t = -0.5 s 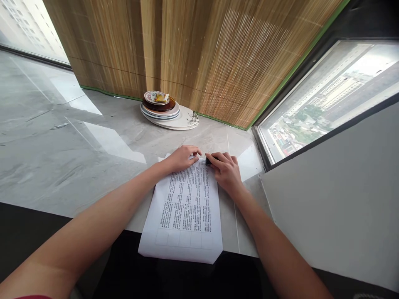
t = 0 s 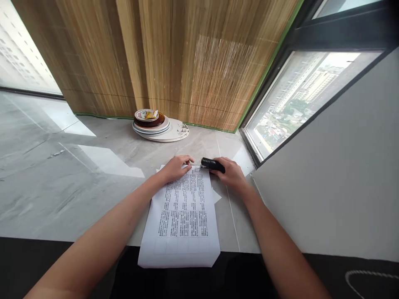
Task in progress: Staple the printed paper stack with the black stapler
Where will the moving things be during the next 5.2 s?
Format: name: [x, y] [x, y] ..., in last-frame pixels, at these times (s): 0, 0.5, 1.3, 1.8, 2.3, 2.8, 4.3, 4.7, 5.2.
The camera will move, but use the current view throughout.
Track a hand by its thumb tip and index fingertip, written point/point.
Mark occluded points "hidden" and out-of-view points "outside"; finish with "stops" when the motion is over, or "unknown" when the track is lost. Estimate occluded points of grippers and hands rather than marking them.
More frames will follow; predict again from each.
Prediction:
black stapler: [213, 165] [201, 169] [203, 185] [203, 185] [203, 185] [195, 183] [206, 170] [200, 162] [206, 167]
left hand: [190, 167]/[195, 164] [179, 152]/[185, 152] [158, 143]/[158, 146] [124, 135]/[129, 151] [171, 157]/[166, 160] [184, 166]/[189, 164] [184, 154]/[187, 155] [182, 143]/[191, 161] [182, 148]/[186, 150]
right hand: [214, 170]/[211, 160] [202, 175]/[204, 170] [203, 166]/[203, 158] [167, 167]/[166, 155] [199, 168]/[195, 159] [196, 193]/[196, 185] [205, 176]/[201, 165] [206, 169]/[192, 162] [206, 172]/[199, 162]

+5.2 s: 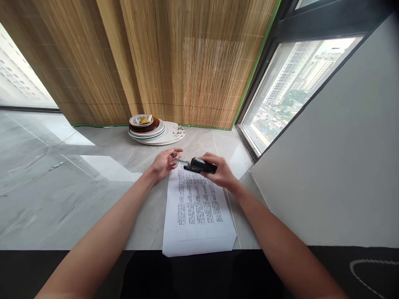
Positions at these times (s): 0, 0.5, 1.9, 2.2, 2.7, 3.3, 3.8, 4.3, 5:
black stapler: [201, 166] [194, 183] [196, 182] [197, 174] [200, 163] [199, 164] [206, 162] [198, 171] [220, 158]
strip of staples: hidden hidden [171, 150] [172, 146] [179, 157] [182, 164] hidden hidden hidden
strip of staples: [174, 156] hidden [219, 153] [219, 153] [219, 153] [219, 153] [219, 153] [219, 153] hidden
left hand: [177, 149]/[181, 151] [182, 154]/[188, 151] [177, 153]/[174, 152] [173, 149]/[177, 148] [185, 158]/[186, 156] [189, 167]/[190, 166] [188, 166]/[190, 165] [190, 170]/[190, 165] [183, 165]/[184, 165]
right hand: [201, 171]/[194, 162] [196, 173]/[188, 168] [197, 180]/[193, 168] [197, 177]/[192, 167] [199, 165]/[196, 157] [198, 167]/[194, 160] [205, 164]/[202, 156] [196, 173]/[192, 167] [218, 160]/[216, 152]

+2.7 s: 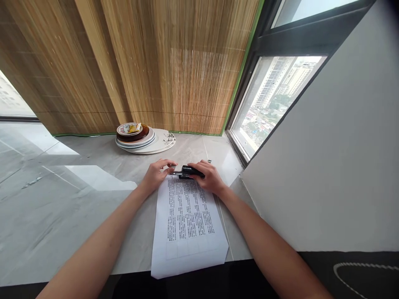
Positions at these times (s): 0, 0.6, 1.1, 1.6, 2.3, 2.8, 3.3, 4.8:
black stapler: [191, 173] [190, 174] [197, 171] [188, 183] [210, 167] [199, 171] [198, 172] [192, 176]
left hand: [175, 167]/[177, 166] [180, 177]/[182, 175] [179, 176]/[181, 174] [181, 180]/[180, 174] [175, 174]/[176, 174] [177, 183]/[193, 180] [174, 183]/[192, 182] [173, 184]/[196, 184]
right hand: [190, 174]/[186, 166] [189, 176]/[185, 169] [196, 173]/[193, 165] [187, 183]/[182, 177] [209, 167]/[207, 160] [202, 172]/[194, 165] [205, 171]/[195, 168] [202, 174]/[193, 172]

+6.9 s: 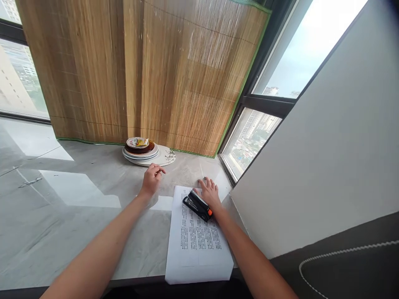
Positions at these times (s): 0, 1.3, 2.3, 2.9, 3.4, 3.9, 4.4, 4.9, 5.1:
black stapler: [198, 205] [198, 205] [193, 196] [188, 196] [193, 180] [184, 180] [182, 198] stops
left hand: [160, 174]/[166, 174] [165, 187]/[170, 190] [172, 187]/[174, 187] [167, 184]/[173, 187] [164, 168]/[169, 168] [167, 172]/[175, 175] [173, 178]/[173, 171] [179, 183]/[176, 179] [180, 183]/[175, 179]
right hand: [194, 189]/[198, 182] [182, 184]/[184, 184] [196, 195]/[192, 193] [189, 198]/[184, 190] [191, 182]/[189, 178] [191, 183]/[180, 181] [182, 200]/[178, 197] [180, 198]/[172, 190] [180, 197]/[174, 188]

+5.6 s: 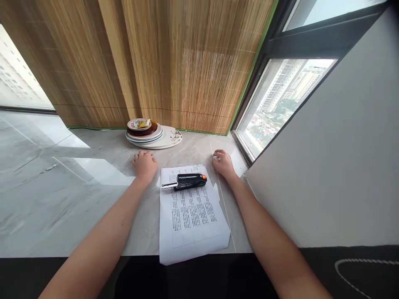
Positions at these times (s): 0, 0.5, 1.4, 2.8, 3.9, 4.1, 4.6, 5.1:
black stapler: [188, 181] [188, 181] [192, 163] [193, 163] [193, 163] [193, 162] [195, 163] [196, 169]
strip of staples: hidden hidden [167, 152] [177, 159] [176, 160] [178, 160] hidden hidden
left hand: [152, 159]/[154, 155] [152, 157]/[151, 154] [169, 152]/[171, 149] [179, 159]/[179, 160] [182, 163]/[181, 158] [182, 162]/[181, 157] [183, 165]/[183, 164] [186, 171]/[185, 163]
right hand: [214, 159]/[211, 157] [194, 171]/[191, 168] [191, 167]/[194, 165] [191, 167]/[194, 165] [192, 167]/[194, 164] [192, 167]/[194, 164] [194, 168]/[195, 164] [195, 174]/[195, 170]

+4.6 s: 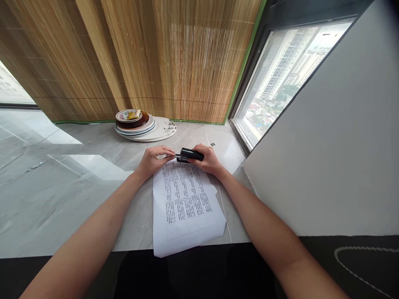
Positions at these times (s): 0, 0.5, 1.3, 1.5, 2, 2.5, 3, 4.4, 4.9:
black stapler: [191, 155] [191, 161] [210, 151] [210, 155] [201, 155] [198, 157] [196, 158] [200, 176] [200, 176]
left hand: [176, 157]/[177, 157] [179, 164]/[179, 155] [177, 163]/[177, 160] [175, 162]/[182, 160] [176, 168]/[192, 168] [179, 169]/[193, 167] [178, 169]/[192, 169] [150, 146]/[156, 146] [124, 144]/[130, 143]
right hand: [188, 160]/[190, 156] [189, 167]/[189, 162] [209, 154]/[210, 153] [206, 159]/[203, 155] [195, 155]/[190, 152] [192, 158]/[186, 154] [192, 160]/[186, 161] [198, 153]/[203, 145] [152, 158]/[157, 150]

